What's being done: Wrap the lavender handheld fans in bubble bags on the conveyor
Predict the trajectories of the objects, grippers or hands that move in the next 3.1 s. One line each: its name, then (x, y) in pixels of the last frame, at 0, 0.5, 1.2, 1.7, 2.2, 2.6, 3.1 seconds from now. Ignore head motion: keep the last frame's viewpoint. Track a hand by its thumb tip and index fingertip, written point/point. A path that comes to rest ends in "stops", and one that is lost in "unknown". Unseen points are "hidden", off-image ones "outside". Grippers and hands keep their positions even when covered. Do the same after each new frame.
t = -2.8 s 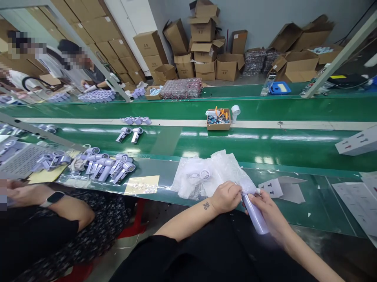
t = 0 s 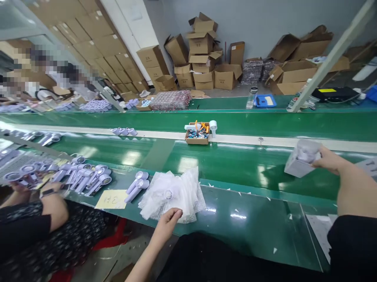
lavender handheld fan: (137, 190) (133, 194) (162, 197) (197, 225) (193, 230) (194, 232) (191, 244)
clear bubble bag: hidden hidden hidden (179, 195) (176, 194) (175, 197) (189, 201)
small white product box: (299, 163) hidden hidden (241, 181) (241, 181) (241, 181) hidden
left hand: (180, 211)/(182, 217) (130, 205)/(134, 209) (151, 204)/(155, 207) (175, 208)/(179, 208) (180, 206)/(183, 207) (181, 226)/(187, 222) (187, 227)/(193, 220)

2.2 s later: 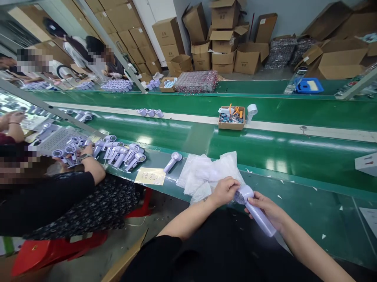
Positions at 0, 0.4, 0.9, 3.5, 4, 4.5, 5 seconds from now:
lavender handheld fan: (254, 208) (263, 211) (265, 222) (277, 197) (279, 192) stops
lavender handheld fan: (172, 162) (172, 162) (172, 162) (172, 162) (172, 162) (172, 163) (216, 208)
clear bubble bag: (230, 174) (235, 176) (251, 181) (276, 198) (280, 193) stops
clear bubble bag: hidden hidden hidden (196, 184) (180, 190) (160, 221) (191, 184)
left hand: (238, 186)/(240, 187) (248, 203)/(252, 200) (250, 205)/(254, 200) (187, 207)/(189, 200) (174, 205)/(176, 205) (143, 231)/(154, 238) (182, 183)/(187, 182)
right hand: (248, 197)/(247, 195) (255, 199)/(256, 191) (261, 205)/(268, 210) (271, 197)/(278, 194) (179, 172)/(182, 171) (161, 158)/(163, 159) (206, 204)/(205, 196)

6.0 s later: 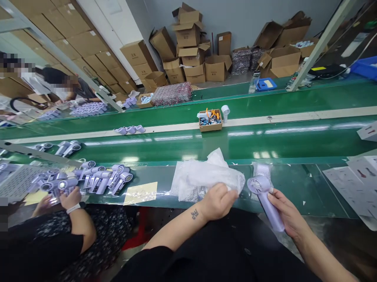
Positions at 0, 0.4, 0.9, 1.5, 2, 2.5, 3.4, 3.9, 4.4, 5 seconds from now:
lavender handheld fan: (266, 201) (256, 206) (256, 206) (261, 210) (279, 206) (303, 185) (284, 170) (265, 172) (264, 163) (284, 162)
clear bubble bag: (221, 177) (238, 181) (243, 177) (259, 178) (284, 206) (309, 184) (287, 167) (267, 170) (266, 161) (288, 160)
small white product box: hidden hidden hidden hidden outside outside outside outside (304, 166) (295, 167)
left hand: (234, 194)/(236, 193) (242, 185)/(243, 187) (232, 190)/(234, 187) (249, 199)/(250, 200) (277, 195)/(276, 197) (329, 176)/(321, 157) (284, 146)/(280, 154) (263, 150)/(260, 156) (259, 146)/(253, 152) (292, 157)/(288, 155)
right hand: (268, 196)/(266, 189) (258, 203)/(249, 193) (254, 198)/(253, 192) (265, 196)/(268, 199) (312, 210)/(309, 221) (367, 177)/(351, 181) unknown

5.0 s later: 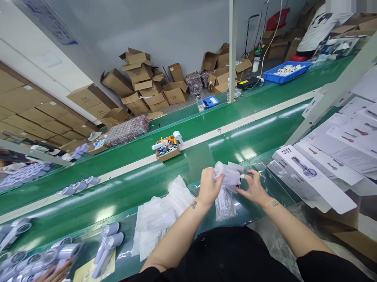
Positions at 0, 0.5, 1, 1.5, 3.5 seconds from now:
lavender handheld fan: (229, 176) (241, 177) (242, 178) (241, 179) (212, 150)
clear bubble bag: (228, 175) (240, 174) (243, 177) (243, 177) (212, 148)
small white product box: (239, 177) (242, 184) (239, 182) (236, 182) (214, 154)
left hand: (224, 175)/(221, 173) (250, 183)/(245, 176) (233, 188)/(238, 176) (230, 185)/(229, 175) (211, 155)/(210, 153)
right hand: (237, 188)/(240, 176) (240, 190)/(241, 177) (237, 190)/(239, 174) (241, 179)/(247, 173) unknown

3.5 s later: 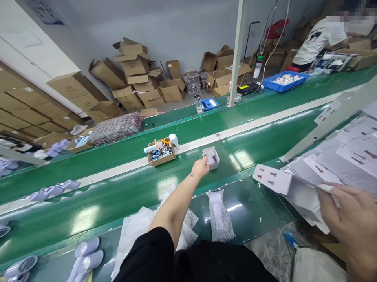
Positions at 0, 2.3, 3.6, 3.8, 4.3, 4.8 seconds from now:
lavender handheld fan: (219, 215) (240, 186) hidden hidden hidden hidden
lavender handheld fan: (210, 157) (223, 153) hidden hidden hidden hidden
lavender handheld fan: (87, 266) (87, 266) (91, 273) (83, 280) (192, 226) (193, 274)
clear bubble bag: (220, 217) (240, 185) hidden hidden hidden hidden
clear bubble bag: (210, 156) (222, 150) hidden hidden hidden hidden
small white product box: (210, 159) (222, 149) stops
small white product box: hidden (241, 186) hidden (248, 141) stops
left hand: (210, 165)/(208, 162) (245, 197)/(243, 193) outside outside (176, 271)/(175, 260) (167, 255)/(169, 253)

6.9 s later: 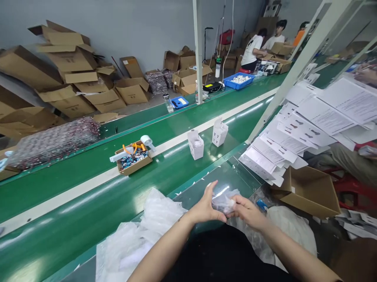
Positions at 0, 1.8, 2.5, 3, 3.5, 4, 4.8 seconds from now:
lavender handheld fan: (226, 203) (225, 191) (220, 190) (209, 191) hidden hidden hidden
lavender handheld fan: hidden outside outside outside outside outside (194, 223)
clear bubble bag: (226, 202) (227, 191) (222, 188) (209, 191) hidden hidden hidden
small white product box: (259, 165) (217, 181) (220, 192) (210, 187) (196, 166) (187, 151) (187, 151)
left hand: (228, 221)/(222, 187) (223, 199)/(227, 189) (207, 197)/(207, 181) (209, 199)/(206, 197) (113, 281)/(123, 275) outside (165, 261)/(165, 263)
right hand: (231, 203)/(230, 206) (216, 201)/(215, 189) (217, 202)/(214, 188) (212, 201)/(209, 184) unknown

